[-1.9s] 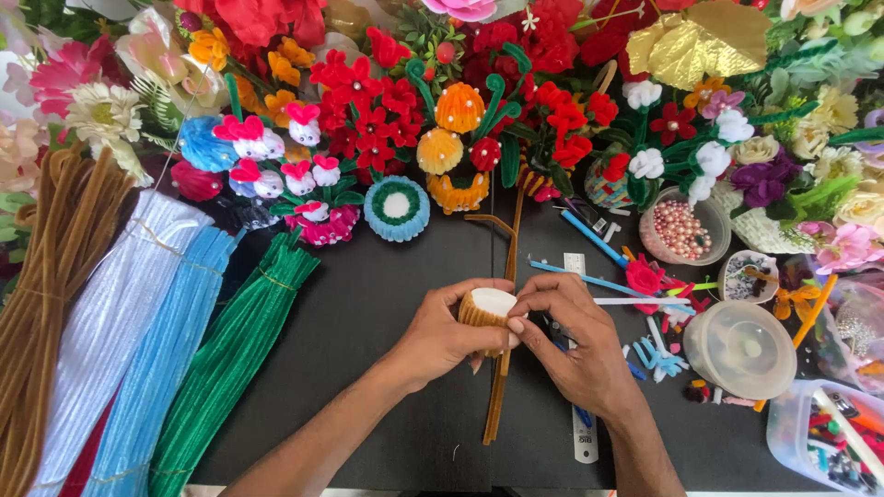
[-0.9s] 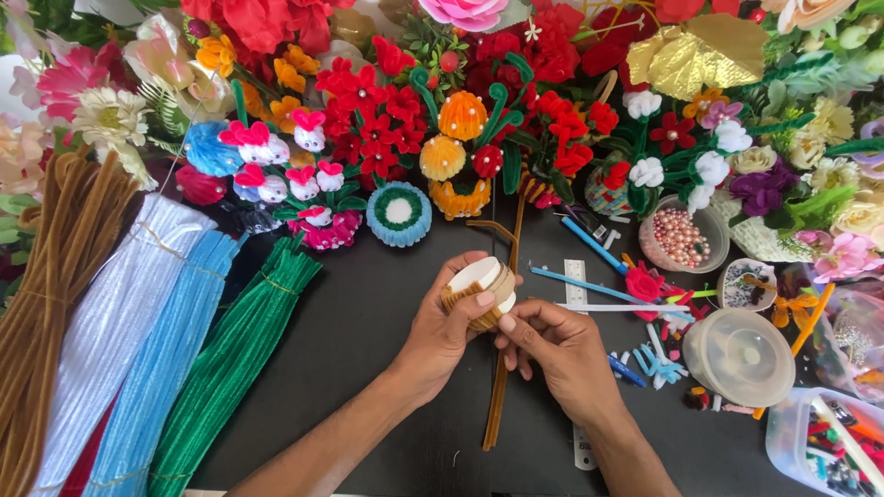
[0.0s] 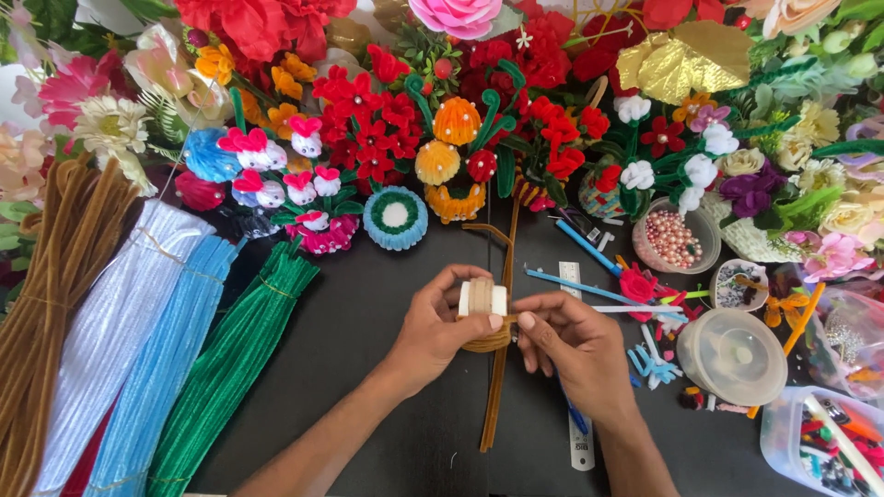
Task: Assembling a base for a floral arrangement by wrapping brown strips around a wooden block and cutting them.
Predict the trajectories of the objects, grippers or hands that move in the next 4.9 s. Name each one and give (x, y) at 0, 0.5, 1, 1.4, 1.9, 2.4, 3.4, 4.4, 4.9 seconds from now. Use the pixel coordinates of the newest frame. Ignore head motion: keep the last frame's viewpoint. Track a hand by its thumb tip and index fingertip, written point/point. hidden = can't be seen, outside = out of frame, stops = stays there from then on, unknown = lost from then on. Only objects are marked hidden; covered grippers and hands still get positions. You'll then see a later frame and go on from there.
round white block wrapped in brown strips: (483, 311) (479, 297) (486, 306) (487, 309) (494, 314) (496, 315) (494, 314) (493, 311) (501, 319)
blue-handled wire cutters: (576, 414) (576, 414) (576, 414) (576, 346) (552, 364) (555, 368) (576, 373) (553, 381) (553, 381)
left hand: (499, 319)/(491, 285) (498, 309)/(477, 273) (503, 318)/(486, 285) (504, 322)/(490, 288) (512, 328)/(493, 290) (515, 331)/(497, 291) (514, 326)/(495, 289) (512, 326)/(500, 289) (524, 340)/(513, 292)
right hand: (525, 317)/(513, 310) (523, 313)/(527, 287) (557, 385)/(597, 344) (570, 373)/(598, 330) (559, 383)/(535, 368) (562, 382)/(541, 387) (564, 394)/(588, 365) (524, 345)/(525, 333) (535, 329)/(523, 339)

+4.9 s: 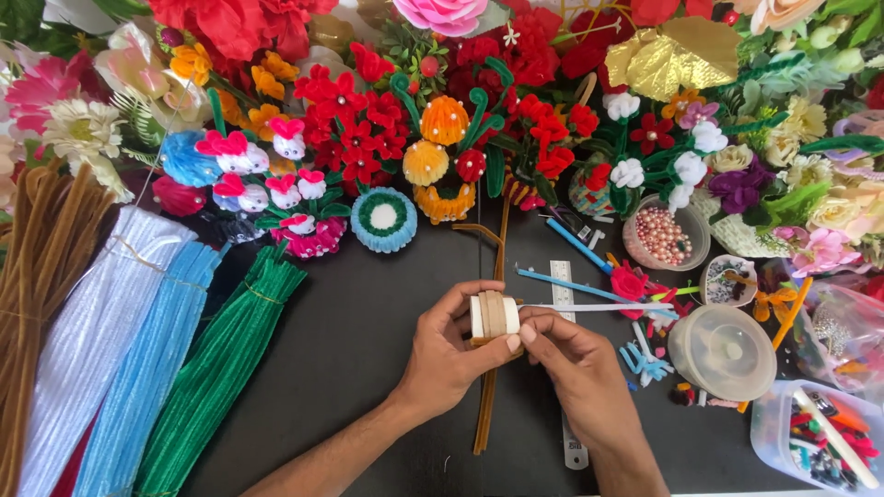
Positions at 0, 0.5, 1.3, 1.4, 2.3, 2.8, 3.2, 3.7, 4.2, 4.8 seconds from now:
round white block wrapped in brown strips: (493, 319) (469, 308) (470, 308) (469, 307) (451, 291) (454, 295) (454, 296) (462, 317) (465, 322) (447, 297)
brown pipe cleaner with bent tip: (490, 376) (490, 376) (488, 332) (487, 339) (510, 421) (511, 421) (502, 407) (472, 389) (470, 393) (447, 394)
left hand: (516, 340)/(505, 292) (482, 302)/(479, 265) (464, 288)/(484, 282) (460, 285)/(480, 281) (477, 292)/(476, 258) (473, 288)/(480, 262) (479, 294)/(482, 267) (498, 324)/(501, 295) (502, 333)/(502, 302) (463, 285)/(463, 269)
right hand: (527, 329)/(515, 339) (521, 288)/(517, 298) (503, 251)/(508, 254) (509, 251)/(515, 256) (482, 326)/(484, 299) (485, 331)/(484, 295) (488, 332)/(490, 306) (494, 320)/(483, 303) (488, 326)/(483, 318) (485, 309)/(480, 334)

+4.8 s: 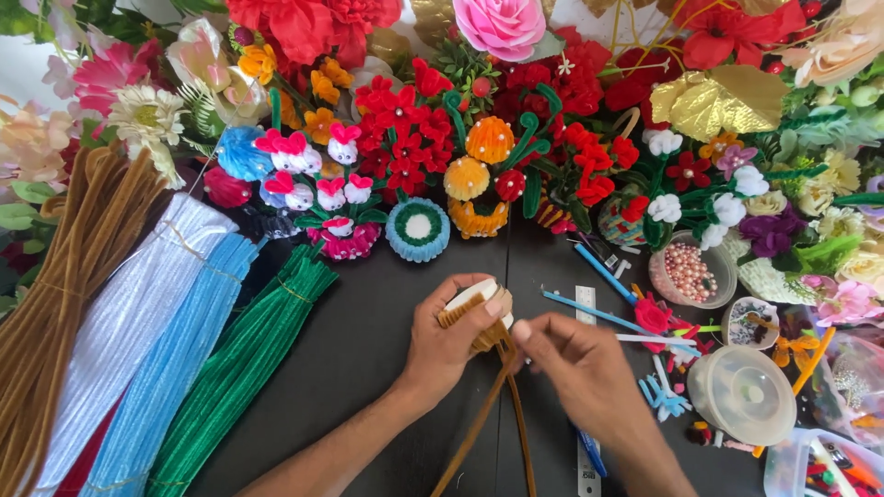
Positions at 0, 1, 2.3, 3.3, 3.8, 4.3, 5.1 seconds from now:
round white block wrapped in brown strips: (477, 313) (502, 337) (486, 322) (497, 326) (500, 331) (505, 332) (496, 324)
blue-handled wire cutters: (591, 450) (591, 450) (591, 450) (567, 387) (562, 383) (564, 393) (555, 387)
brown pipe cleaner with bent tip: (483, 411) (619, 443) (594, 336) (595, 336) (599, 339) (601, 355) (604, 338)
left hand: (495, 303)/(493, 288) (516, 334)/(525, 306) (500, 322)/(500, 296) (513, 337)/(506, 300) (518, 342)/(511, 304) (520, 347)/(514, 309) (511, 334)/(502, 298)
right hand: (516, 329)/(507, 354) (531, 337)/(521, 358) (558, 448)/(606, 383) (558, 405)/(536, 369) (568, 400)/(546, 387) (570, 403)/(547, 408) (546, 418)/(578, 370)

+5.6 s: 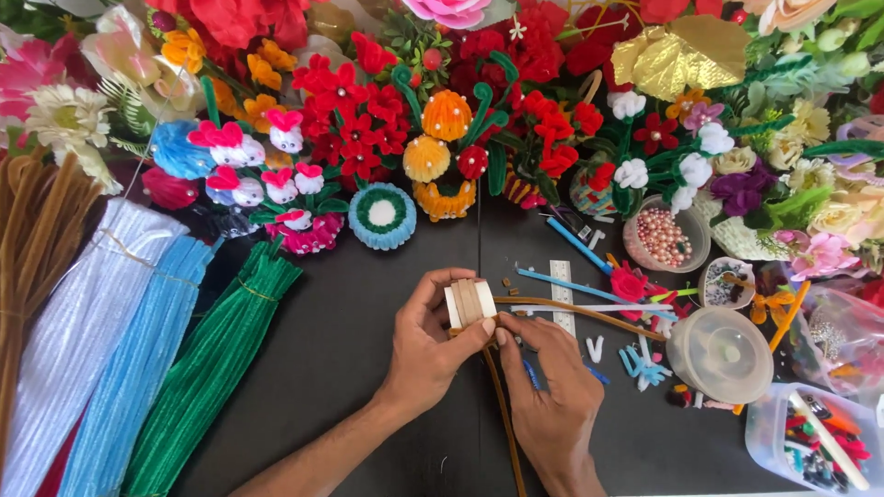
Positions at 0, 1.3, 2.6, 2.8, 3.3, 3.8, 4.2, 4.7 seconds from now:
round white block wrapped in brown strips: (471, 308) (457, 301) (459, 307) (460, 310) (462, 316) (464, 320) (466, 321) (470, 332)
brown pipe cleaner with bent tip: (577, 311) (629, 331) (527, 378) (528, 381) (546, 435) (545, 436) (522, 429) (490, 419)
left hand: (491, 322)/(476, 285) (470, 297)/(470, 263) (486, 317)/(486, 271) (489, 320)/(488, 273) (483, 316)/(490, 278) (496, 328)/(492, 291) (496, 328)/(489, 300) (502, 340)/(503, 307)
right hand: (501, 341)/(507, 320) (504, 294)/(510, 290) (495, 338)/(495, 335) (492, 341)/(493, 343) (494, 350)/(494, 363) (497, 349)/(500, 362) (490, 357)/(494, 365) (502, 335)/(492, 318)

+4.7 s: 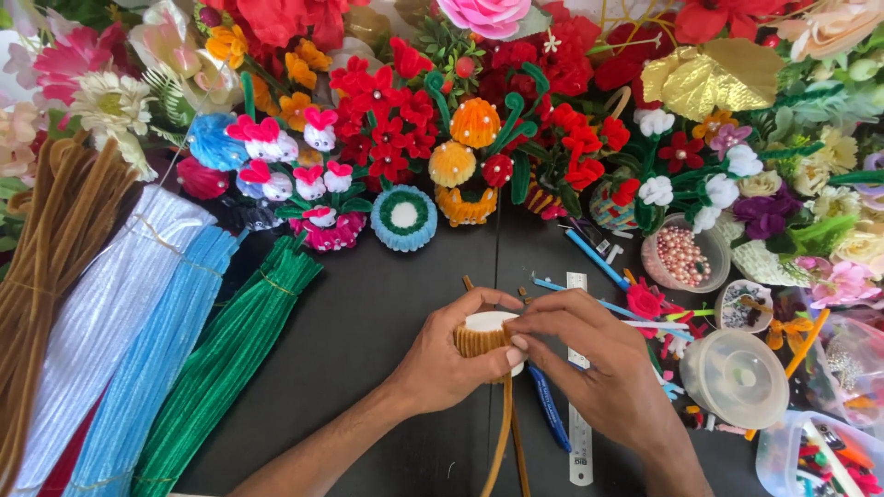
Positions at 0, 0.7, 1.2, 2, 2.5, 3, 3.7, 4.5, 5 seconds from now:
round white block wrapped in brown strips: (488, 340) (492, 346) (469, 308) (486, 320) (490, 332) (485, 332) (476, 319) stops
brown pipe cleaner with bent tip: (504, 428) (503, 431) (515, 415) (522, 341) (531, 345) (528, 343) (568, 319) (571, 312) (566, 312)
left hand: (519, 349)/(520, 317) (525, 368)/(520, 327) (487, 306)/(489, 283) (487, 306)/(505, 287) (502, 331)/(505, 302) (501, 333)/(500, 306) (490, 322)/(485, 290) stops
right hand: (520, 345)/(511, 326) (517, 346)/(508, 358) (497, 339)/(479, 357) (519, 330)/(502, 339) (526, 336)/(514, 351) (526, 342)/(512, 338) (542, 416)/(584, 362) (561, 405)/(537, 379) (555, 390)/(525, 377)

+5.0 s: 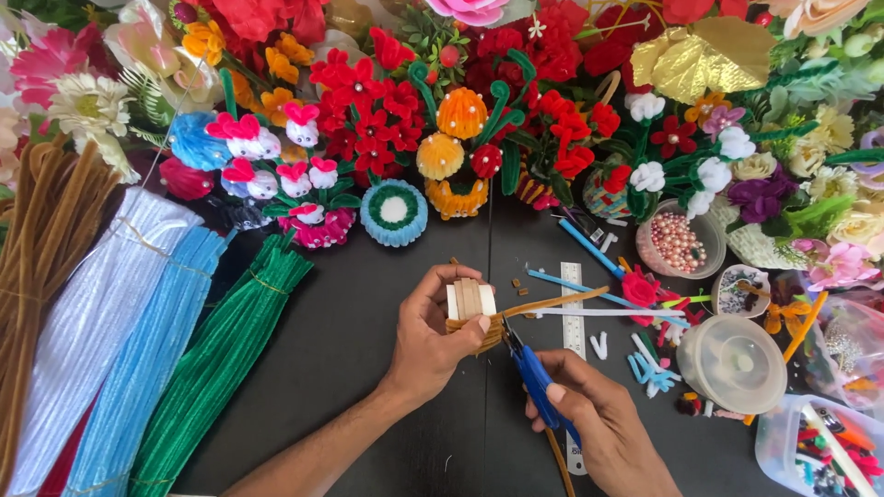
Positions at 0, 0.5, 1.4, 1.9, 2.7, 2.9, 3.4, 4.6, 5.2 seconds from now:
blue-handled wire cutters: (535, 378) (538, 374) (539, 369) (501, 377) (505, 386) stops
brown pipe cleaner with bent tip: (554, 301) (561, 304) (569, 294) (569, 294) (569, 294) (569, 294) (560, 297) (511, 355) (512, 362)
left hand: (486, 319)/(480, 284) (489, 321)/(483, 286) (484, 312)/(475, 279) (478, 313)/(470, 282) (490, 327)/(475, 288) (494, 333)/(482, 294) (491, 314)/(491, 280) (500, 324)/(491, 278) (503, 322)/(500, 278)
right hand: (549, 380)/(521, 368) (548, 373)/(515, 384) (550, 376)/(526, 380) (495, 403)/(517, 342) (508, 335)/(504, 321) (506, 328)/(499, 323) (530, 314)/(526, 307) (506, 340)/(502, 328) (503, 348)/(498, 349)

